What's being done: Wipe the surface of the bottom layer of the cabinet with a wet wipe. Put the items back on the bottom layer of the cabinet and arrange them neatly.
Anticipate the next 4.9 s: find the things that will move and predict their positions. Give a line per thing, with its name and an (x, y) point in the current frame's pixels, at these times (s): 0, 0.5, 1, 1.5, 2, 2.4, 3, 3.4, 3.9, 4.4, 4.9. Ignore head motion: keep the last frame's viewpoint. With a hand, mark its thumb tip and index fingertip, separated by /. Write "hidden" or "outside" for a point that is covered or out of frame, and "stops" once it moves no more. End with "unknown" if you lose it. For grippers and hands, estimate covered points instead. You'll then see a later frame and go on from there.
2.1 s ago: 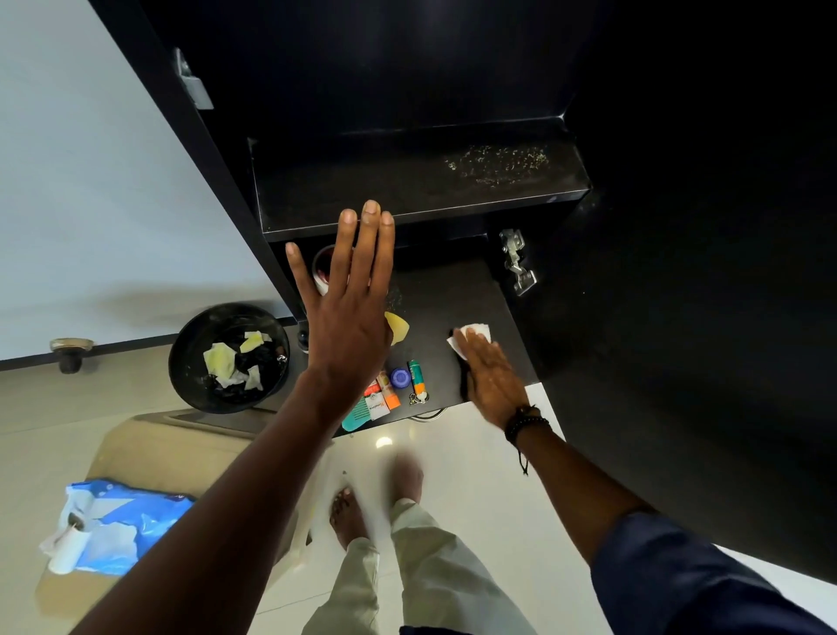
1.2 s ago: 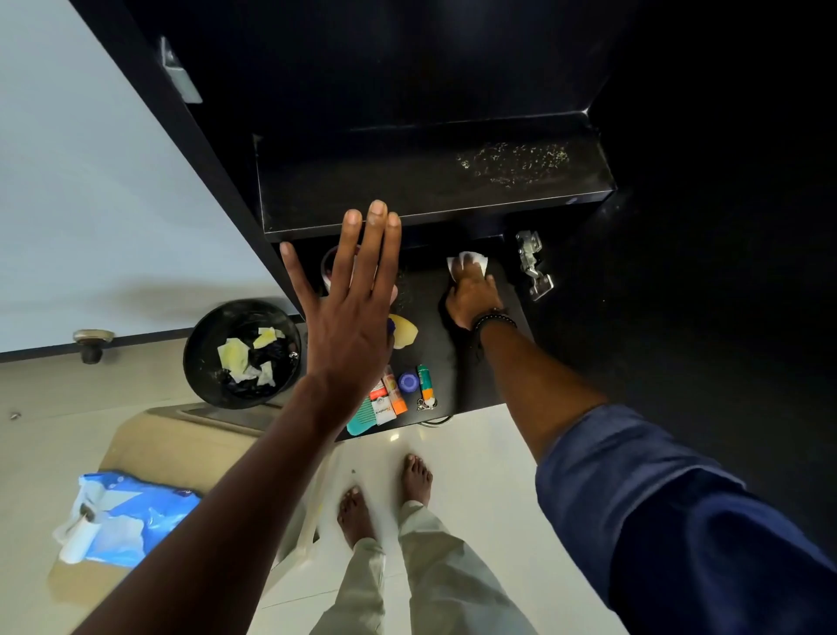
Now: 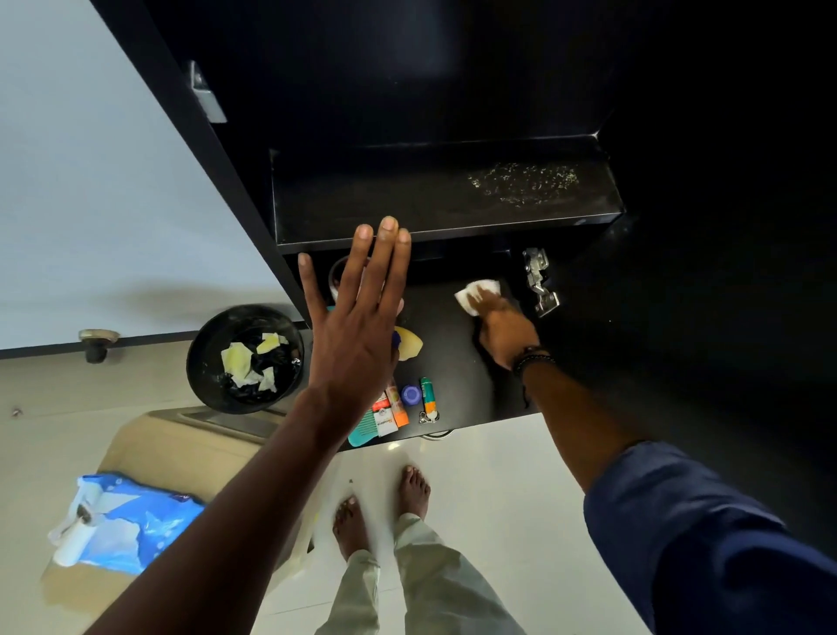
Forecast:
white wet wipe with yellow stains: (477, 295) (444, 304) (424, 315) (462, 312) (502, 346) (533, 377) (485, 380) (447, 329) (458, 376) (400, 206) (375, 181)
left hand: (377, 316)/(394, 233) (378, 322)/(392, 234) (374, 326)/(392, 237) (380, 320)/(392, 236) (391, 318)/(392, 236) (396, 311)/(395, 237) (396, 310)/(393, 236) (386, 310)/(394, 234) (394, 314)/(392, 237) (360, 332)/(340, 282) (357, 352)/(338, 313)
right hand: (490, 329)/(471, 294) (460, 330)/(451, 298) (431, 352)/(412, 323) (460, 353)/(451, 311) (489, 379)/(495, 338) (530, 428)/(533, 376) (486, 420)/(478, 385) (448, 347)/(439, 323) (461, 382)/(462, 363) (411, 215)/(415, 193) (414, 192)/(422, 179)

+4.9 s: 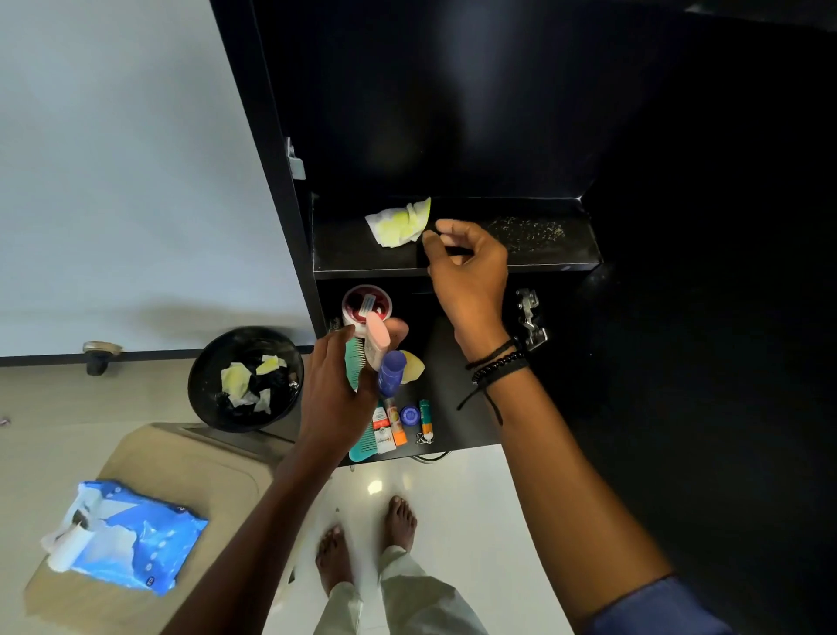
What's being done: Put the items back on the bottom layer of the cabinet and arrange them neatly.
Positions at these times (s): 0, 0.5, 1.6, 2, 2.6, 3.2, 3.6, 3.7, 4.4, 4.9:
pale pink lotion bottle: (375, 338) (379, 347) (485, 310) (499, 296) (485, 293) (472, 291) stops
tall blue bottle: (391, 372) (390, 371) (505, 321) (510, 303) (503, 300) stops
yellow bottle with white cap: (412, 367) (412, 367) (412, 367) (412, 367) (412, 367) (412, 367) (412, 367) (412, 367) (383, 376) (403, 367)
red ointment tube: hidden (341, 422) (341, 422) (341, 422) (341, 422) (341, 422) (341, 422) (341, 422) (354, 398) (359, 391)
left hand: (370, 369)/(356, 333) (369, 369)/(382, 308) (482, 314)/(476, 294) (489, 308)/(495, 283) (491, 304)/(489, 316) (442, 313)/(449, 291) (367, 332)/(383, 295) (372, 329)/(378, 293) (352, 413)/(350, 378) (357, 400)/(356, 376)
right hand: (431, 236)/(438, 226) (397, 374)/(402, 341) (504, 318)/(518, 301) (512, 303)/(519, 297) (513, 287)/(518, 289) (480, 323)/(490, 293) (404, 346)/(401, 318) (411, 345)/(413, 326) (397, 402)/(384, 366) (414, 393)/(411, 363)

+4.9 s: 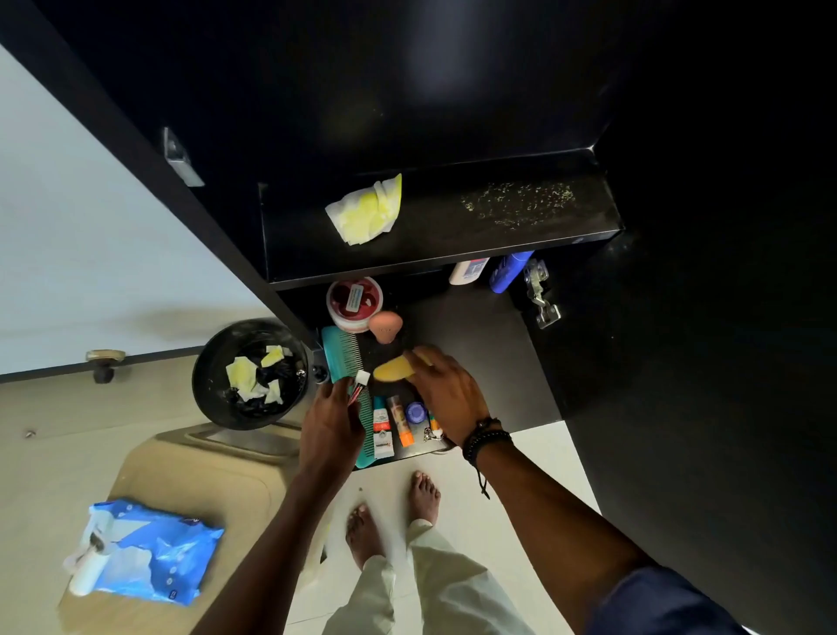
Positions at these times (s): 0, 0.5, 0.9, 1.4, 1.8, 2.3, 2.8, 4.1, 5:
yellow bottle with white cap: (398, 368) (519, 325) stops
red ointment tube: (356, 391) (476, 341) (503, 325) (494, 328) stops
peach cosmetic tube: (386, 326) (386, 326) (386, 326) (386, 326) (412, 333) (445, 343) (533, 360) (526, 361) (526, 361)
green and orange keychain stick: (435, 426) (435, 426) (435, 426) (435, 426) (434, 411) (480, 397) (543, 365) (541, 372) (541, 372)
bunch of small tubes and tiny blue jar: (399, 422) (399, 422) (399, 422) (399, 422) (399, 422) (399, 422) (399, 422) (443, 414) (514, 398)
left hand: (353, 403)/(350, 377) (473, 332)/(472, 328) (501, 345)/(506, 320) (450, 347)/(463, 316) (383, 356)/(391, 313) (448, 343)/(442, 333) (529, 361)/(533, 352) (433, 418)/(429, 402) (376, 416)/(352, 398)
right hand: (416, 388)/(410, 357) (517, 330)/(525, 330) (522, 325)/(528, 327) (515, 341)/(536, 334) (425, 410)/(443, 380) (484, 409)/(491, 393) (515, 397)/(530, 369) (445, 421)/(454, 404) (417, 422)/(425, 402)

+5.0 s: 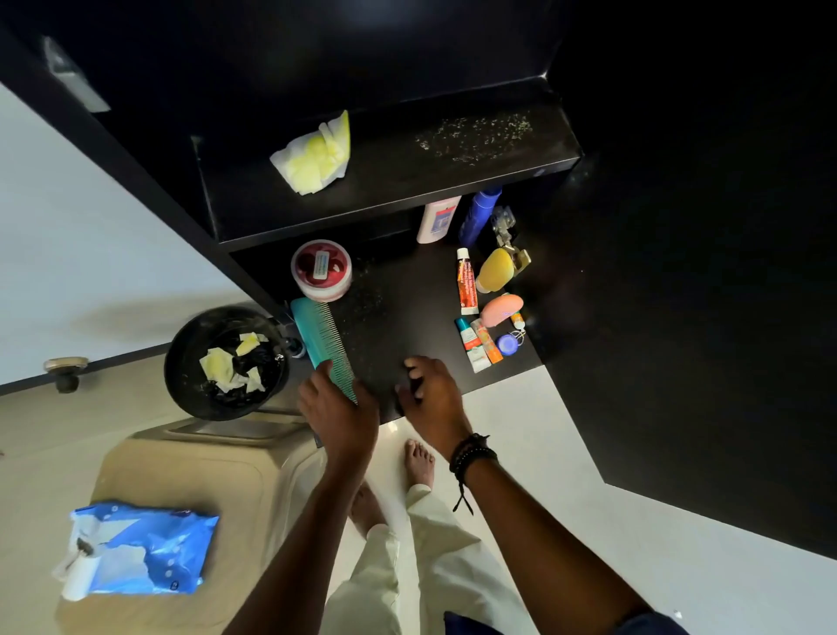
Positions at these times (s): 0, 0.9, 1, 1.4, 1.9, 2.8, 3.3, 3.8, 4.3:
teal and cream combs: (324, 354) (381, 357) (423, 337) (448, 313) (447, 311) (458, 311) stops
round white jar with red lid: (320, 268) (320, 268) (320, 268) (329, 264) (401, 273) (430, 276) stops
small dark dropper bottle: (294, 344) (294, 344) (294, 344) (294, 344) (294, 344) (369, 350) (408, 353) (434, 327) (437, 324)
left hand: (357, 381)/(331, 367) (391, 386)/(402, 394) (399, 367)/(401, 371) (366, 284)/(312, 248) (427, 293)/(397, 248) (315, 351)/(312, 318) (410, 344)/(406, 321) (395, 358)/(397, 332) (376, 361)/(372, 332)
right hand: (400, 383)/(406, 362) (408, 377)/(415, 381) (433, 361)/(439, 368) (457, 344)/(473, 333) (451, 349)/(474, 328) (412, 369)/(427, 335) (400, 366)/(400, 338) (425, 336)/(432, 324) (429, 316)/(455, 305)

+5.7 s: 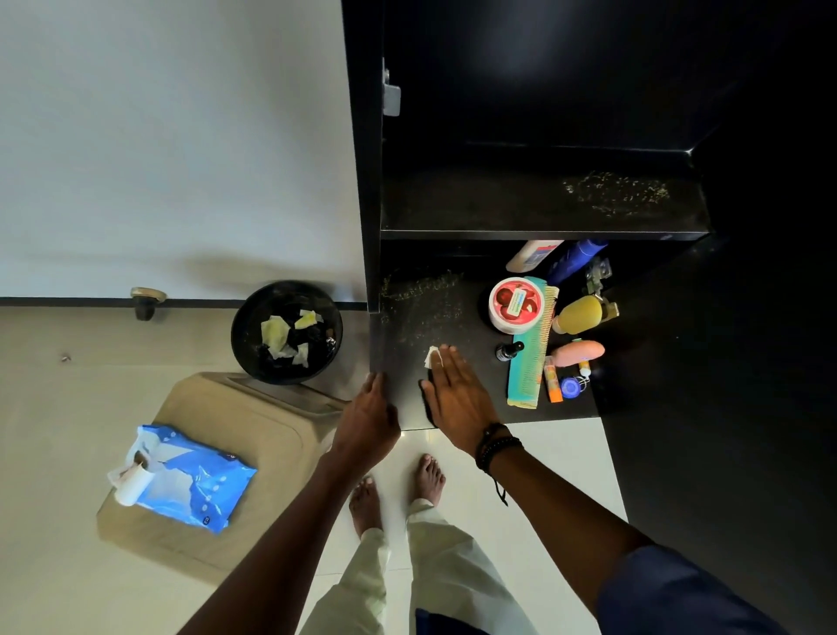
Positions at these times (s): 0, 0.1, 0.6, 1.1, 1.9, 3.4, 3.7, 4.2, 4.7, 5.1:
white wet wipe with yellow stains: (434, 357) (433, 333) (441, 314) (413, 266) (400, 345) (389, 324) (387, 310) (451, 333) (478, 368) (489, 381)
left hand: (391, 403)/(390, 376) (391, 401)/(388, 372) (376, 393)/(378, 362) (364, 395)/(360, 361) (366, 405)/(373, 376) (357, 411)/(362, 379) (344, 426)/(353, 389) (357, 444)/(377, 411) (361, 440)/(380, 404) (368, 419)/(382, 396)
right hand: (427, 385)/(437, 360) (420, 364)/(434, 337) (419, 344)/(436, 329) (408, 296)/(415, 277) (402, 390)/(397, 358) (405, 346)/(401, 314) (392, 354)/(394, 310) (422, 372)/(442, 344) (448, 401)/(474, 373) (461, 417)/(486, 385)

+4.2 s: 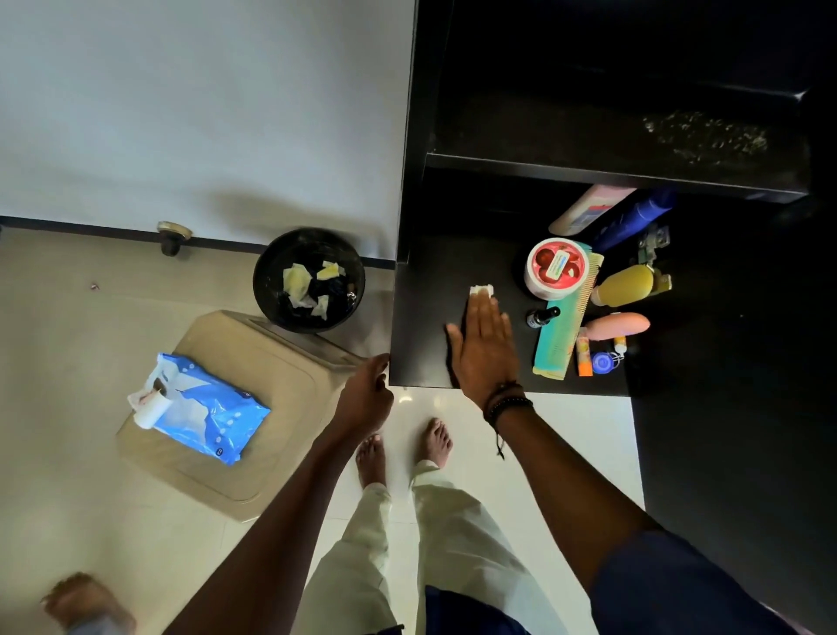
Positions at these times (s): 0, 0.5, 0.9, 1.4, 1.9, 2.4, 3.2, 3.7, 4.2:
white wet wipe with yellow stains: (481, 292) (507, 332) (517, 347) (481, 287) (437, 272) (398, 300) (484, 363) (510, 318) (465, 234)
left hand: (373, 394)/(397, 364) (378, 391)/(400, 357) (387, 371)/(403, 350) (382, 372)/(403, 349) (374, 374)/(404, 339) (370, 382)/(380, 342) (382, 380)/(404, 345) (383, 383)/(400, 345) (382, 361)/(396, 325)
right hand: (448, 329)/(471, 303) (473, 361)/(502, 336) (484, 379)/(513, 350) (440, 325)/(465, 294) (421, 310)/(432, 279) (401, 358)/(398, 315) (488, 415)/(489, 367) (491, 380)/(497, 340) (463, 260)/(468, 216)

